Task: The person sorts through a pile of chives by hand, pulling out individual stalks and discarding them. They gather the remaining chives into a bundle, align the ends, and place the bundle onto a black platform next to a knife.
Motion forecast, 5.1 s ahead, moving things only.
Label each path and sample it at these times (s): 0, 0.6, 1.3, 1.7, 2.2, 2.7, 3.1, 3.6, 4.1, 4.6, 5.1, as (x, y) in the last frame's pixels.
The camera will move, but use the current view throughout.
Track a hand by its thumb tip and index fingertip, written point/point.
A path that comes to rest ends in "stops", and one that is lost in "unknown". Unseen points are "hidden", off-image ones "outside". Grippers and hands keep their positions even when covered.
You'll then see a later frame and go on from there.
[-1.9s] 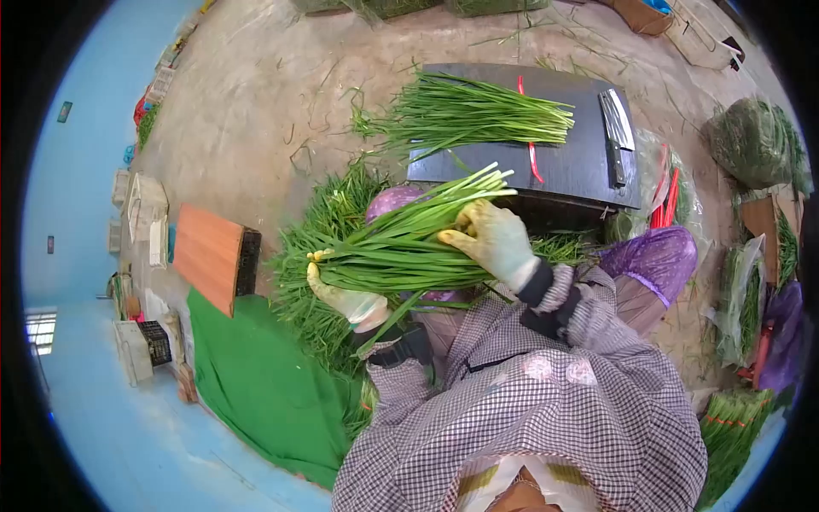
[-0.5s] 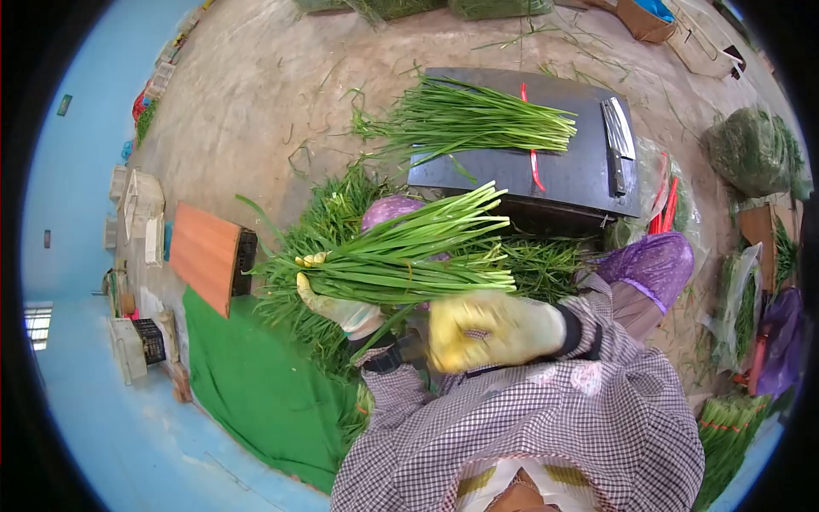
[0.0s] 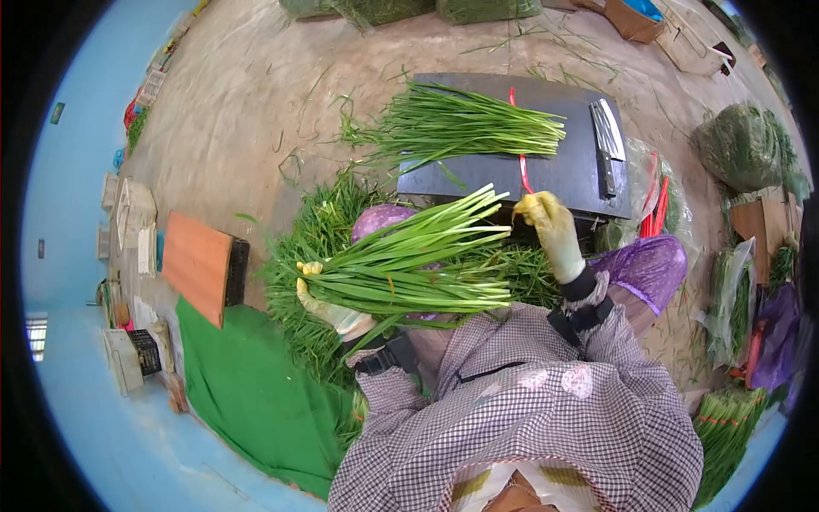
left hand: (302, 279)/(302, 265) (307, 281)/(324, 267) (305, 286)/(319, 271) (306, 276)/(309, 263) (306, 280)/(320, 270) (299, 284)/(317, 271) (298, 285)/(313, 270) (307, 274)/(319, 265) (303, 284)/(322, 271) (305, 284)/(323, 269) (306, 288)/(321, 280)
right hand: (524, 202)/(523, 205) (533, 217)/(529, 226) (582, 182)/(583, 204) (488, 218)/(490, 205) (481, 223)/(481, 222) (499, 220)/(496, 215) (482, 232)/(484, 227) (483, 244)/(472, 230) (502, 202)/(496, 205) (463, 273)/(458, 257) (523, 247)/(526, 243)

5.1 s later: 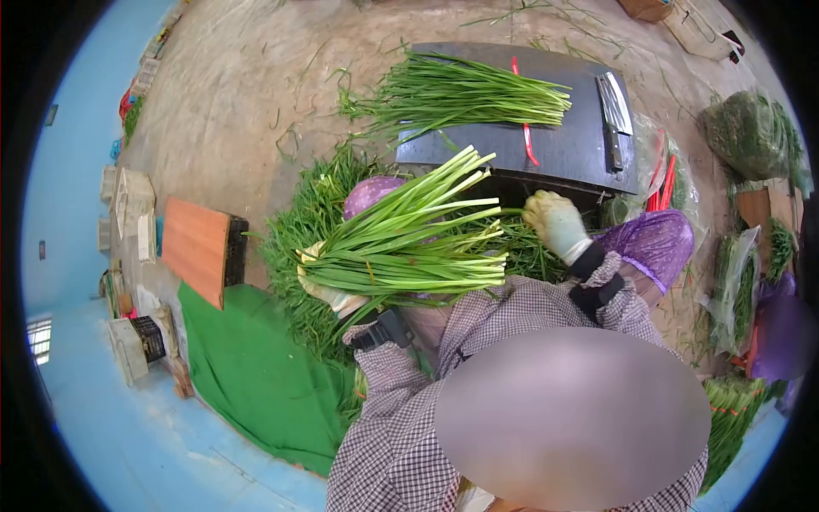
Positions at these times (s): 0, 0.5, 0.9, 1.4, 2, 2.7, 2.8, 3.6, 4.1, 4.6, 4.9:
left hand: (301, 263)/(316, 254) (298, 263)/(312, 251) (295, 266)/(306, 265) (297, 269)/(311, 259) (299, 274)/(312, 268) (297, 271)/(297, 246) (295, 269)/(295, 246) (288, 270)/(284, 246) (290, 271)/(291, 262) (300, 264)/(309, 269) (297, 263)/(305, 270)
right hand: (526, 218)/(529, 215) (466, 235)/(466, 230) (475, 220)/(477, 209) (483, 252)/(486, 243) (528, 240)/(530, 250) (444, 246)/(446, 242) (463, 223)/(456, 227) (415, 251)/(419, 242) (513, 178)/(498, 184) (539, 245)/(537, 219) (509, 233)/(510, 234)

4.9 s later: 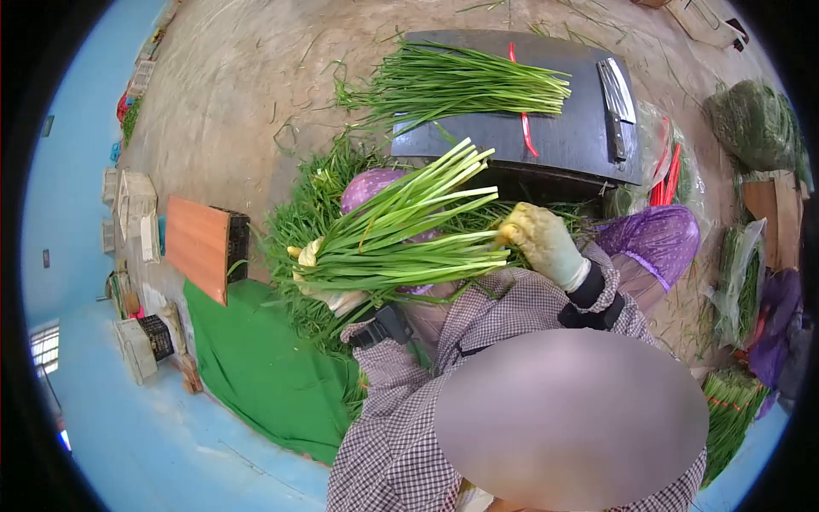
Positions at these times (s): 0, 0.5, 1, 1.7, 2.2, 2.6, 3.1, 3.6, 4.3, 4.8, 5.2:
bunch of green chives: (397, 233) (397, 233) (399, 234) (396, 236) (395, 238) (397, 238) (399, 237) (393, 243) (375, 247) (350, 260) (317, 271)
left hand: (294, 262)/(302, 269) (296, 255)/(306, 268) (299, 259)/(307, 266) (298, 262)/(303, 266) (298, 262)/(303, 268) (297, 264)/(293, 247) (298, 262)/(297, 250) (291, 261)/(294, 254) (278, 265)/(273, 238) (274, 266)/(268, 238) (261, 274)/(256, 232)
right hand: (506, 230)/(507, 230) (480, 234)/(464, 232) (510, 211)/(503, 188) (472, 228)/(480, 214) (550, 243)/(554, 221) (455, 204)/(449, 191) (481, 204)/(469, 187) (538, 160)/(534, 160) (420, 173)/(408, 175) (378, 244)/(368, 235) (297, 244)/(298, 245)

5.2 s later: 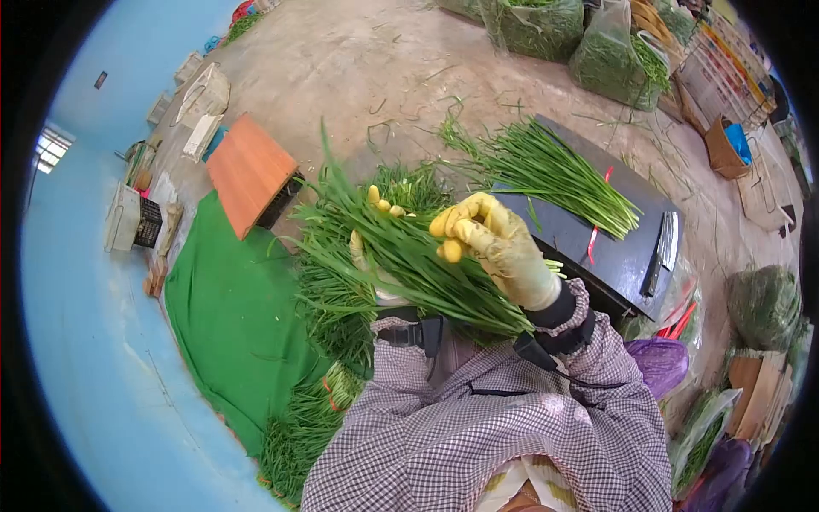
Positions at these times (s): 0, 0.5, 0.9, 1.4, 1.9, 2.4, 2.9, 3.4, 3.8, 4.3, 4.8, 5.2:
bunch of green chives: (407, 259) (437, 275) (449, 279) (449, 281) (451, 280) (454, 277) (450, 272) (448, 271) (453, 273) (453, 271) (449, 273) (444, 268)
left hand: (354, 231)/(372, 194) (362, 244)/(375, 218) (373, 227)/(379, 231) (376, 230)/(381, 225) (377, 228)/(384, 226) (380, 233)/(389, 232) (376, 234)/(385, 236) (373, 234)/(383, 238) (374, 235)/(384, 239) (371, 234)/(383, 241) (369, 235)/(382, 244) (367, 236)/(379, 248)
right hand: (458, 225)/(451, 227) (690, 213)/(674, 195) (595, 264)/(596, 250) (577, 313)/(583, 309) (533, 295)/(525, 289) (559, 305)/(555, 299) (531, 299)/(518, 304) (542, 285)/(529, 292) (535, 326)/(531, 307) (531, 316)/(539, 308) (559, 329)/(562, 321) (512, 294)/(521, 293)

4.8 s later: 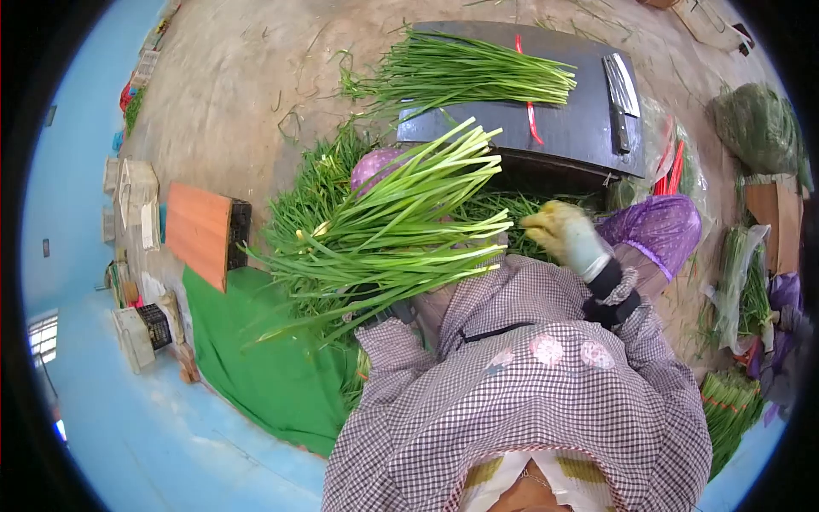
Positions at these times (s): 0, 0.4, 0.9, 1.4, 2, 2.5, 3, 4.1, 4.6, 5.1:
left hand: (298, 236)/(310, 239) (297, 237)/(308, 243) (300, 237)/(313, 247) (297, 235)/(307, 240) (285, 241)/(290, 220) (287, 243)/(292, 217) (290, 243)/(295, 216) (291, 244)/(297, 213) stops
right hand: (528, 234)/(529, 223) (453, 223)/(463, 216) (522, 217)/(526, 212) (450, 227)/(437, 217) (448, 218)/(457, 213) (443, 228)/(422, 221) (460, 214)/(462, 208) (549, 205)/(539, 215) (454, 221)/(447, 215) (544, 208)/(554, 207)

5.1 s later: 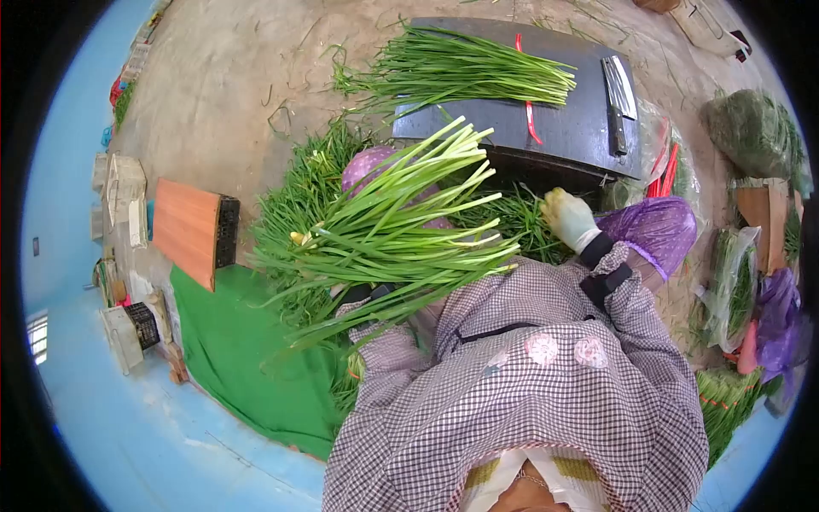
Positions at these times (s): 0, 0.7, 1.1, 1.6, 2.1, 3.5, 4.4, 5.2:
bunch of green chives: (389, 230) (358, 225) (331, 219) (369, 220) (374, 205) (377, 203) (376, 197) (374, 194)
left hand: (286, 242)/(292, 209) (264, 257)/(267, 217) (269, 283)/(271, 202) (271, 247)/(272, 242) (285, 239)/(279, 223) (294, 232)/(295, 217) (289, 240)/(294, 231) (279, 245)/(283, 232)
right hand: (541, 209)/(550, 208) (393, 263)/(345, 218) (363, 236)/(326, 206) (539, 147)/(526, 161) (480, 229)/(485, 204) (518, 204)/(515, 179) (551, 197)/(553, 199) (510, 196)/(511, 194)

